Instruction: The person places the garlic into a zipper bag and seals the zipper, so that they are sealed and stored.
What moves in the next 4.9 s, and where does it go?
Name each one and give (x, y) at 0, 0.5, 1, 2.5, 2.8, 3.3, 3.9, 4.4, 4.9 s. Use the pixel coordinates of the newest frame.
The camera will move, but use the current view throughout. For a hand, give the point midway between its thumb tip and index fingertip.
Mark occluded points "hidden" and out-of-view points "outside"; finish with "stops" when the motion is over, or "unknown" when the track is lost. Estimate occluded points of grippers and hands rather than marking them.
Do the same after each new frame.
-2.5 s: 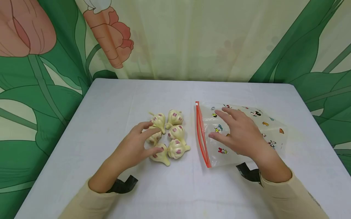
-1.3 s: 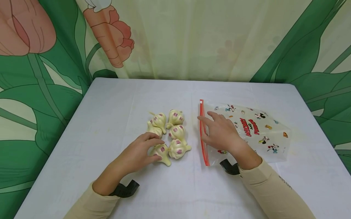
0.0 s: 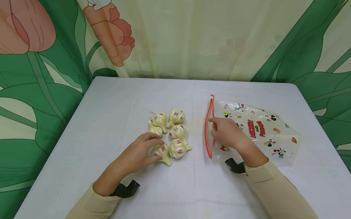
clear cartoon zipper bag with red seal: (251, 131) (247, 129) (247, 129) (249, 127) (249, 127) (249, 128) (248, 127) (247, 128) (244, 128)
garlic bulb with purple marks: (162, 152) (162, 152) (162, 152) (161, 153) (161, 152) (159, 151) (171, 139) (192, 124) (202, 118)
left hand: (164, 153) (164, 152) (163, 152) (161, 152) (161, 152) (158, 149) (170, 138) (191, 124) (203, 117)
right hand: (213, 125) (214, 126) (218, 123) (223, 122) (223, 122) (223, 122) (223, 122) (220, 122) (217, 124)

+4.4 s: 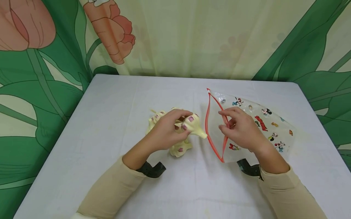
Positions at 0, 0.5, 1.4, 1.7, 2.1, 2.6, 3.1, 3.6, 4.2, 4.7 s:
clear cartoon zipper bag with red seal: (248, 127) (245, 128) (237, 129) (236, 128) stops
garlic bulb with purple marks: (192, 123) (203, 117) (208, 126) (205, 128) (202, 124) (215, 132) stops
left hand: (192, 123) (204, 116) (210, 125) (207, 126) (203, 123) (208, 119) (201, 125) (189, 136) (178, 148) (180, 148)

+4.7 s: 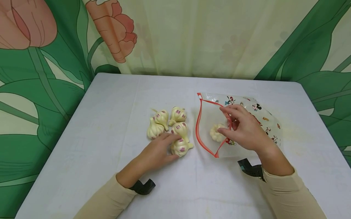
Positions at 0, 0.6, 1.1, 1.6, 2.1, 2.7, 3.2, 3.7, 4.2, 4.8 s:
clear cartoon zipper bag with red seal: (238, 125) (238, 127) (238, 125) (236, 125) (231, 126) (230, 126) (229, 126) (229, 126) (230, 125) (235, 123)
garlic bulb with purple marks: (180, 147) (181, 145) (195, 133) (200, 132) (205, 131) (210, 132) (212, 133) hidden hidden hidden
left hand: (182, 148) (181, 147) (197, 133) (202, 131) (209, 130) (212, 129) (214, 129) (212, 130) (199, 126) (182, 127)
right hand: (221, 120) (222, 119) (223, 118) (221, 119) (217, 120) (214, 119) (214, 119) (214, 120) (217, 117) (222, 117)

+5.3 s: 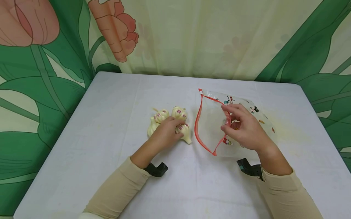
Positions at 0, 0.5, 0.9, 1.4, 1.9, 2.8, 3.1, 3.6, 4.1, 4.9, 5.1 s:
clear cartoon zipper bag with red seal: (236, 124) (236, 124) (236, 125) (236, 124) (236, 125) (237, 125) (235, 126) (233, 126) (230, 126) stops
garlic bulb with purple marks: (184, 131) (184, 131) (185, 134) (186, 136) (186, 135) (187, 125) (197, 121) (203, 115) (201, 114) (220, 120) (220, 120)
left hand: (186, 129) (186, 130) (185, 133) (188, 134) (187, 135) (187, 125) (198, 124) (205, 119) (204, 117) (208, 121) (207, 121)
right hand: (223, 117) (223, 118) (223, 118) (222, 118) (222, 118) (222, 119) (219, 119) (217, 120) (213, 121) stops

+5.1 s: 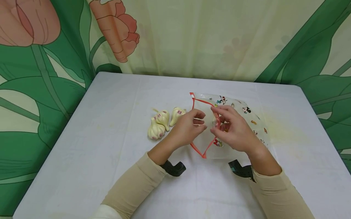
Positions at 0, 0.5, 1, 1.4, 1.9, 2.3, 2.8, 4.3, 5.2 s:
garlic bulb with purple marks: (178, 114) (178, 114) (178, 114) (182, 114) (185, 116) (187, 118) (186, 115) (198, 115) (211, 123)
left hand: (208, 122) (198, 120) (186, 114) (187, 113) (185, 113) (188, 116) (186, 114) (196, 117) (209, 124)
right hand: (213, 120) (215, 119) (217, 117) (220, 117) (221, 118) (221, 118) (222, 118) (220, 118) (219, 118)

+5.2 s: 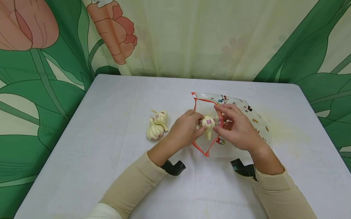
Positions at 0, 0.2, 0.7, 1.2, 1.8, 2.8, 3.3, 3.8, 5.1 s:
garlic bulb with purple marks: (208, 123) (208, 123) (212, 129) stops
garlic bulb with purple marks: (155, 132) (155, 132) (155, 132) (155, 132) (155, 132) (156, 132) (154, 133) (153, 136) (184, 118)
left hand: (207, 124) (207, 124) (207, 125) (207, 126) (193, 126) (154, 124) (150, 127) (147, 136) (174, 124)

